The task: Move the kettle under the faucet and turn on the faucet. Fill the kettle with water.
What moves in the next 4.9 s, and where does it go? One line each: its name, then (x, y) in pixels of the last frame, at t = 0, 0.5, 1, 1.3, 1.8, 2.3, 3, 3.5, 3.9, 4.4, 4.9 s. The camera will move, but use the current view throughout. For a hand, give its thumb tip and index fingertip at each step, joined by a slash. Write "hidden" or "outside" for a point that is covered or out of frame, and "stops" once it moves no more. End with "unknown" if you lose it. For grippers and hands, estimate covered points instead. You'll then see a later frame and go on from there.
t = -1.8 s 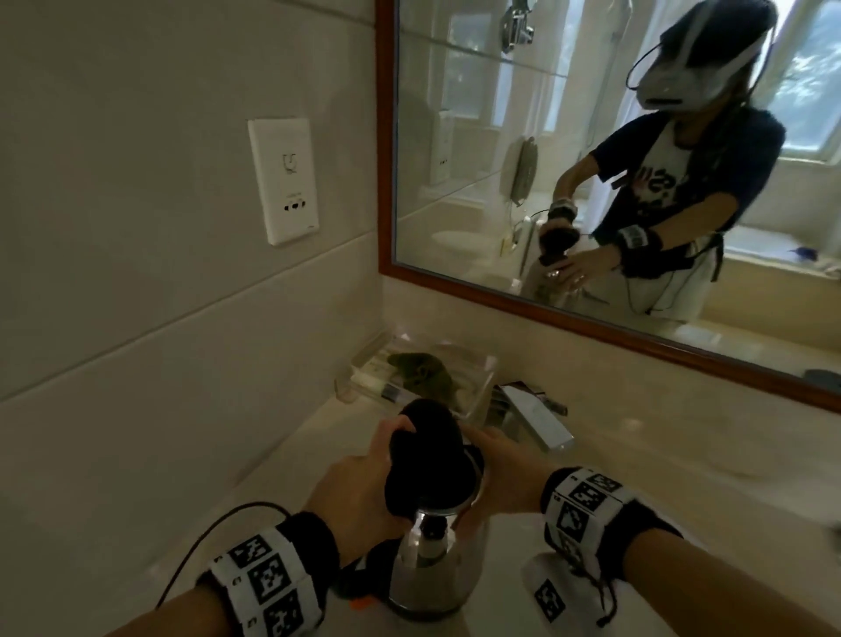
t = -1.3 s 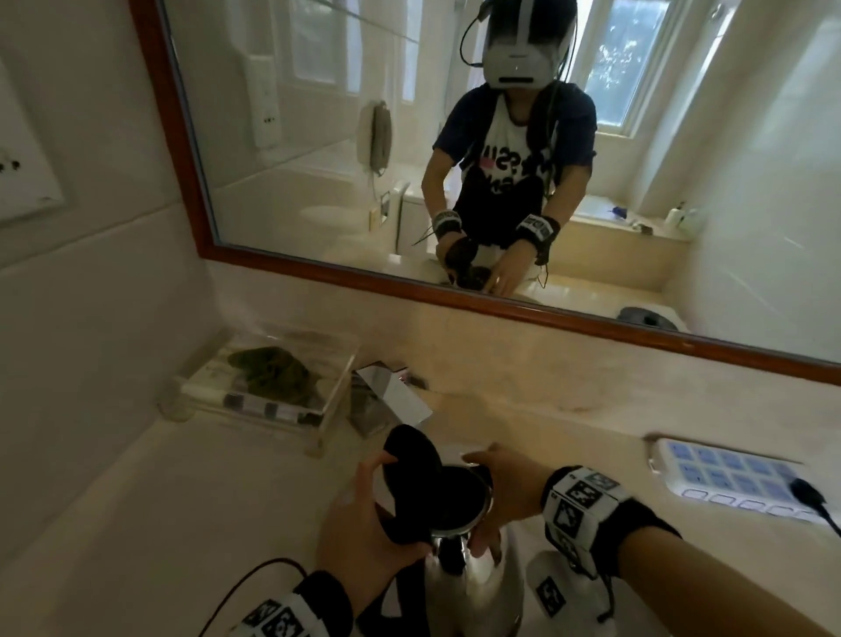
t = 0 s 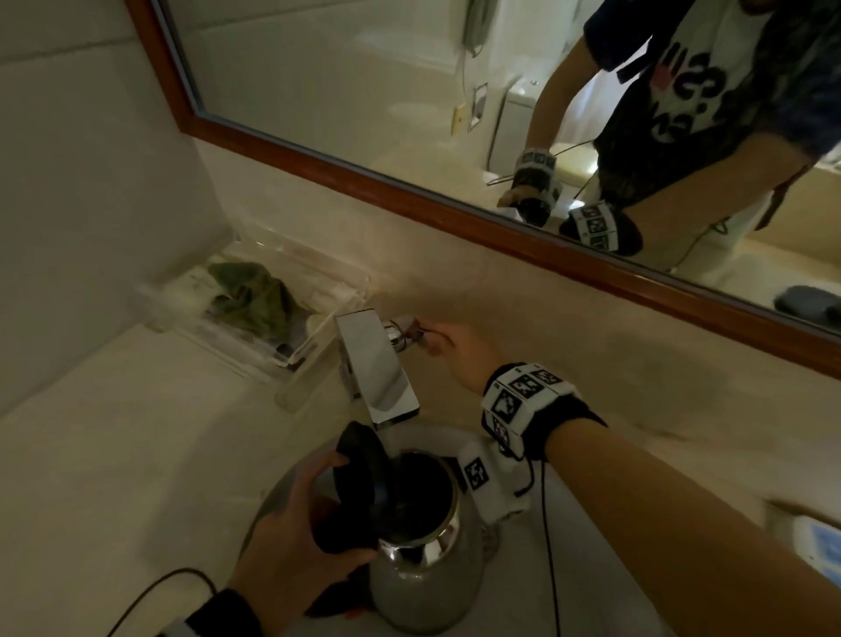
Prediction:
left hand: (373, 550)/(351, 454) (374, 538)/(341, 440) (372, 537)/(336, 433) (369, 537)/(337, 428) (369, 535)/(345, 445) (368, 533)/(338, 437) (370, 532)/(339, 438) (370, 533)/(338, 429) (371, 531)/(339, 430) (370, 530)/(337, 432) (370, 531)/(340, 437)
right hand: (424, 330)/(410, 322) (442, 377)/(443, 358) (430, 555)/(400, 440) (433, 551)/(399, 443) (432, 551)/(405, 443) (430, 549)/(405, 440) (433, 548)/(402, 440) stops

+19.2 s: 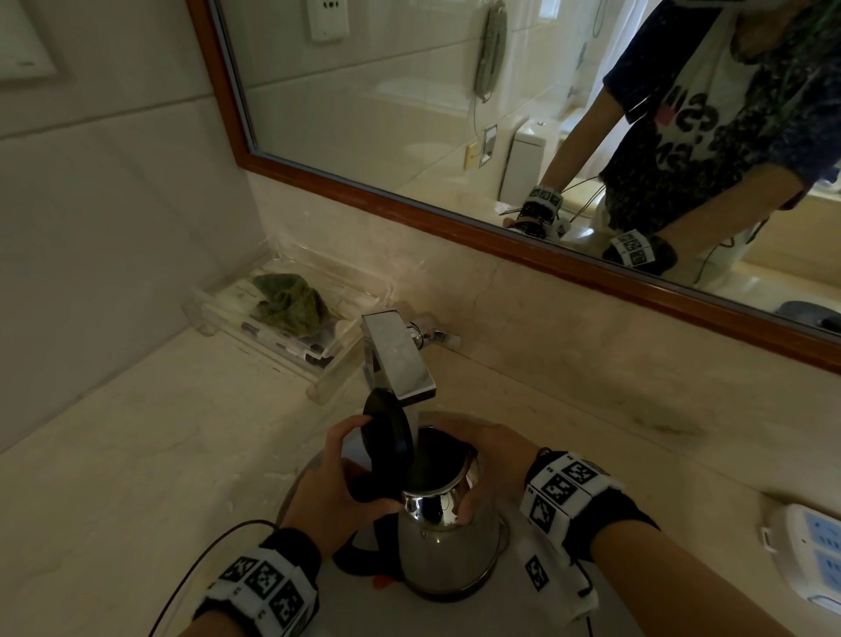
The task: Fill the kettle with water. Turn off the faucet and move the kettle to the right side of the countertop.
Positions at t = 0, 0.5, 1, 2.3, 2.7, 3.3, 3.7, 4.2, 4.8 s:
left hand: (400, 504)/(365, 415) (399, 504)/(364, 416) (400, 505)/(364, 415) (401, 504)/(365, 412) (400, 504)/(367, 413) (400, 505)/(367, 413) (405, 502)/(370, 416) (403, 503)/(368, 417) (403, 529)/(404, 430)
right hand: (454, 517)/(421, 422) (458, 515)/(425, 423) (455, 515)/(424, 424) (458, 518)/(420, 420) (460, 518)/(421, 423) (459, 518)/(420, 425) (455, 407)/(473, 357) (449, 439)/(446, 375) (458, 531)/(444, 459)

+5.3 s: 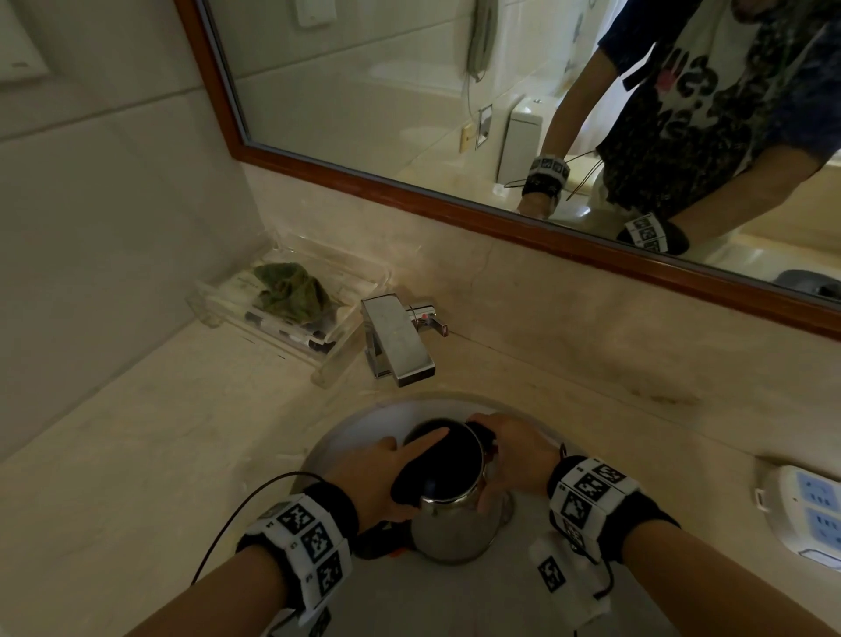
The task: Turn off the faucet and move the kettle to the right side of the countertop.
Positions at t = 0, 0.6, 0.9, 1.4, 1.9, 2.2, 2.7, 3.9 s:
steel electric kettle with black lid and handle: (448, 499) (446, 501) (465, 504) outside hidden hidden hidden hidden
left hand: (418, 501)/(441, 420) (426, 491)/(454, 398) (444, 484)/(483, 390) outside unknown
right hand: (470, 509)/(463, 447) (472, 514)/(475, 438) (492, 519)/(503, 441) outside unknown

